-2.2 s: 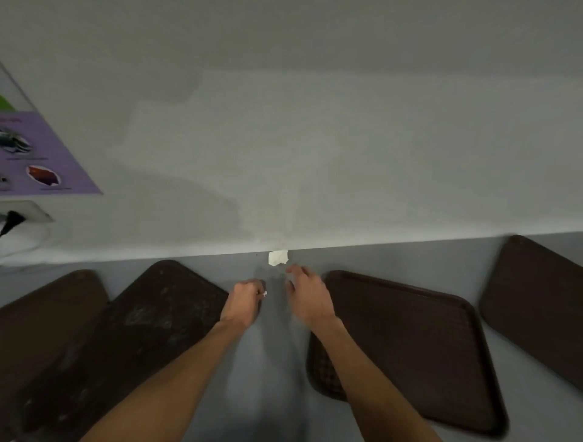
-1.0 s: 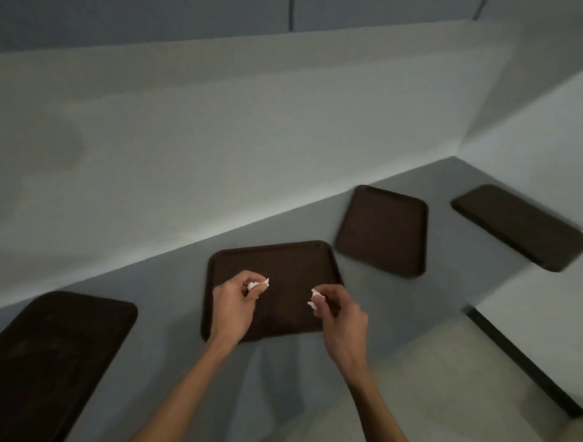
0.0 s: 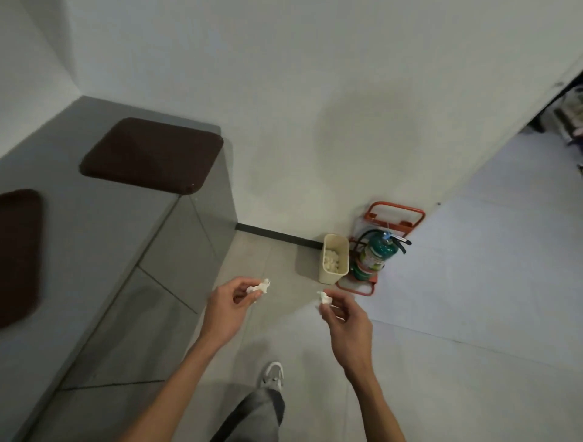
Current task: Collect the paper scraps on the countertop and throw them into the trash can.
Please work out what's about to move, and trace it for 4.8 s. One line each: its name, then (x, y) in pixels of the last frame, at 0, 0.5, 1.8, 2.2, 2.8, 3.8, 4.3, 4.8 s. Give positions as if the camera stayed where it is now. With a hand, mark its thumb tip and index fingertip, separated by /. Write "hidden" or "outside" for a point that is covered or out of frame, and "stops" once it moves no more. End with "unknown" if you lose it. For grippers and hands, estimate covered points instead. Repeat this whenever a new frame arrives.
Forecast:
small white paper scrap: (260, 287) (341, 228) hidden hidden hidden hidden hidden hidden
small white paper scrap: (324, 298) (382, 225) hidden hidden hidden hidden hidden hidden
left hand: (260, 296)/(262, 287) (343, 231)/(341, 230) (321, 258)/(314, 250) (306, 252)/(284, 246) outside unknown
right hand: (323, 305)/(325, 293) (380, 232)/(379, 228) (340, 246)/(335, 240) (329, 228)/(321, 220) (232, 358)/(203, 326) unknown

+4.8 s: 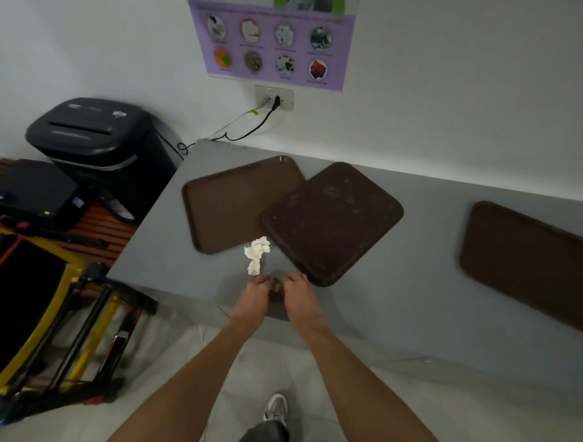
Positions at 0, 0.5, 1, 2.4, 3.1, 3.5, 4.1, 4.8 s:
small white paper scrap: (297, 293) (328, 307) outside outside hidden hidden hidden hidden
small white paper scrap: (325, 302) (375, 328) outside outside hidden hidden hidden hidden
left hand: (271, 290)/(277, 291) (332, 310)/(328, 312) outside outside outside outside outside outside
right hand: (286, 287)/(282, 282) (378, 332)/(375, 327) outside outside outside outside outside outside

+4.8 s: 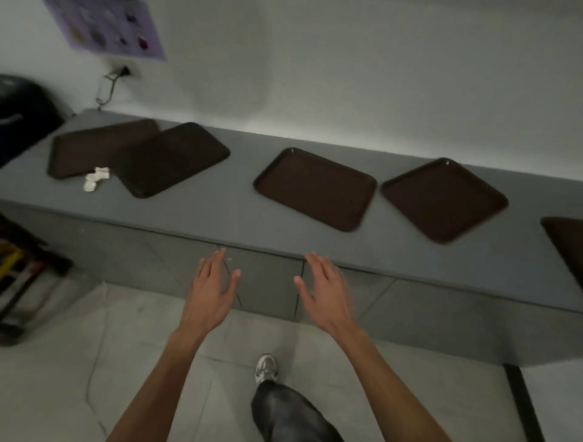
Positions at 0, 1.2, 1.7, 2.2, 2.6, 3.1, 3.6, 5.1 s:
long crumpled white paper scrap: (96, 178) (70, 151) (41, 140) (16, 125) (34, 122) (37, 117) (43, 128) (270, 257)
left hand: (236, 271)/(221, 252) (83, 189)/(90, 178) (77, 180)/(78, 176) (50, 157)/(58, 155) (67, 157)/(76, 157) (70, 154)/(80, 155) (73, 159)/(81, 157) (280, 272)/(287, 270)
right hand: (299, 276)/(309, 255) (98, 166)/(108, 161) (92, 173)/(93, 163) (86, 192)/(87, 186) (121, 201)/(120, 193) (97, 159)/(94, 160) (115, 196)/(121, 195) (318, 313)/(323, 314)

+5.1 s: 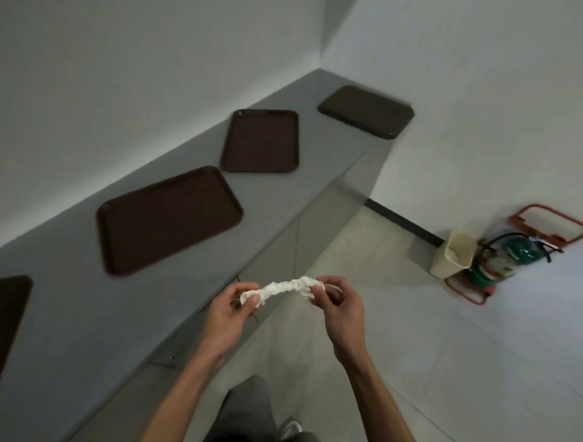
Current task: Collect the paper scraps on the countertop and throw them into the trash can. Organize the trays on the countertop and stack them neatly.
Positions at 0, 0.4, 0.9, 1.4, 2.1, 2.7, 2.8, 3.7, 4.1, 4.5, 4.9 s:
long crumpled white paper scrap: (281, 288) (414, 239) (507, 199) (535, 200) hidden hidden hidden hidden hidden hidden hidden
left hand: (257, 298)/(259, 290) (410, 242)/(404, 234) (510, 203)/(506, 197) (534, 203)/(539, 195) (461, 247)/(454, 240) (457, 248)/(455, 246) (452, 245)/(450, 239) (441, 155)/(430, 148) (389, 162)/(381, 156) (369, 162)/(364, 157) (356, 141)/(351, 137)
right hand: (316, 286)/(318, 282) (424, 241)/(424, 241) (514, 203)/(512, 203) (533, 202)/(533, 201) (471, 248)/(473, 244) (457, 257)/(457, 257) (463, 251)/(463, 252) (485, 147)/(477, 144) (443, 144)/(435, 142) (422, 144)/(417, 143) (402, 123)/(400, 122)

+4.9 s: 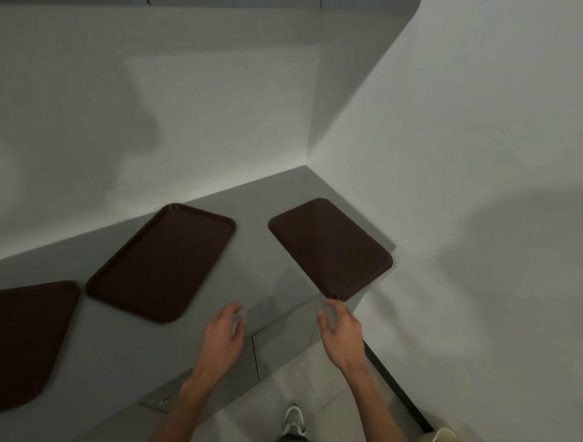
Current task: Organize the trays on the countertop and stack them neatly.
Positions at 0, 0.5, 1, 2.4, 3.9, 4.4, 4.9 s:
brown plastic tray: (330, 248) (332, 250) (332, 204) (312, 231) (254, 208) stops
brown plastic tray: (163, 262) (163, 262) (163, 262) (163, 262) (157, 254) (148, 232) (257, 206)
left hand: (241, 321)/(240, 310) (241, 294)/(242, 283) (276, 221)/(274, 215) (267, 269)/(257, 257) (129, 305)/(128, 305) (104, 279)/(104, 270) (204, 241)/(202, 232)
right hand: (320, 313)/(325, 304) (338, 275)/(347, 287) (336, 221)/(347, 196) (343, 265)/(323, 253) (190, 280)/(201, 281) (213, 244)/(223, 239) (329, 215)/(342, 216)

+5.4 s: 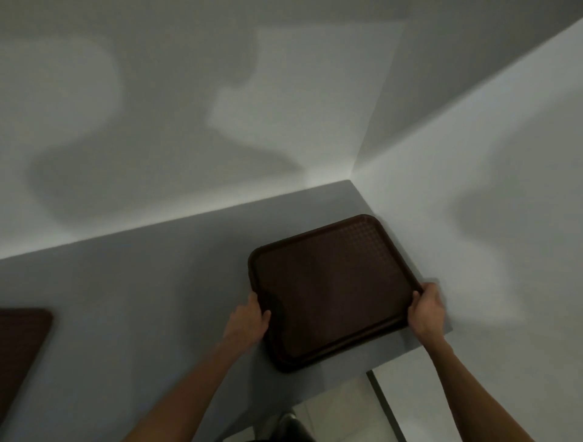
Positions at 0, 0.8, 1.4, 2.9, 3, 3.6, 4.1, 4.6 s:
brown plastic tray: (335, 288) (327, 294) (227, 332) (227, 332) (227, 332) hidden hidden hidden
brown plastic tray: (20, 351) (20, 351) (20, 351) (165, 307) (189, 302) (316, 287) (327, 298) (322, 296)
left hand: (267, 310)/(252, 296) (255, 314)/(248, 300) (15, 391)/(11, 376) outside outside (224, 300)/(222, 293) (262, 321)/(254, 307) (261, 312)/(247, 287)
right hand: (417, 296)/(420, 299) (398, 314)/(408, 288) (178, 340)/(173, 326) (100, 323)/(98, 311) (148, 313)/(146, 299) (394, 265)/(400, 273) (403, 276)/(405, 278) (396, 278)/(399, 276)

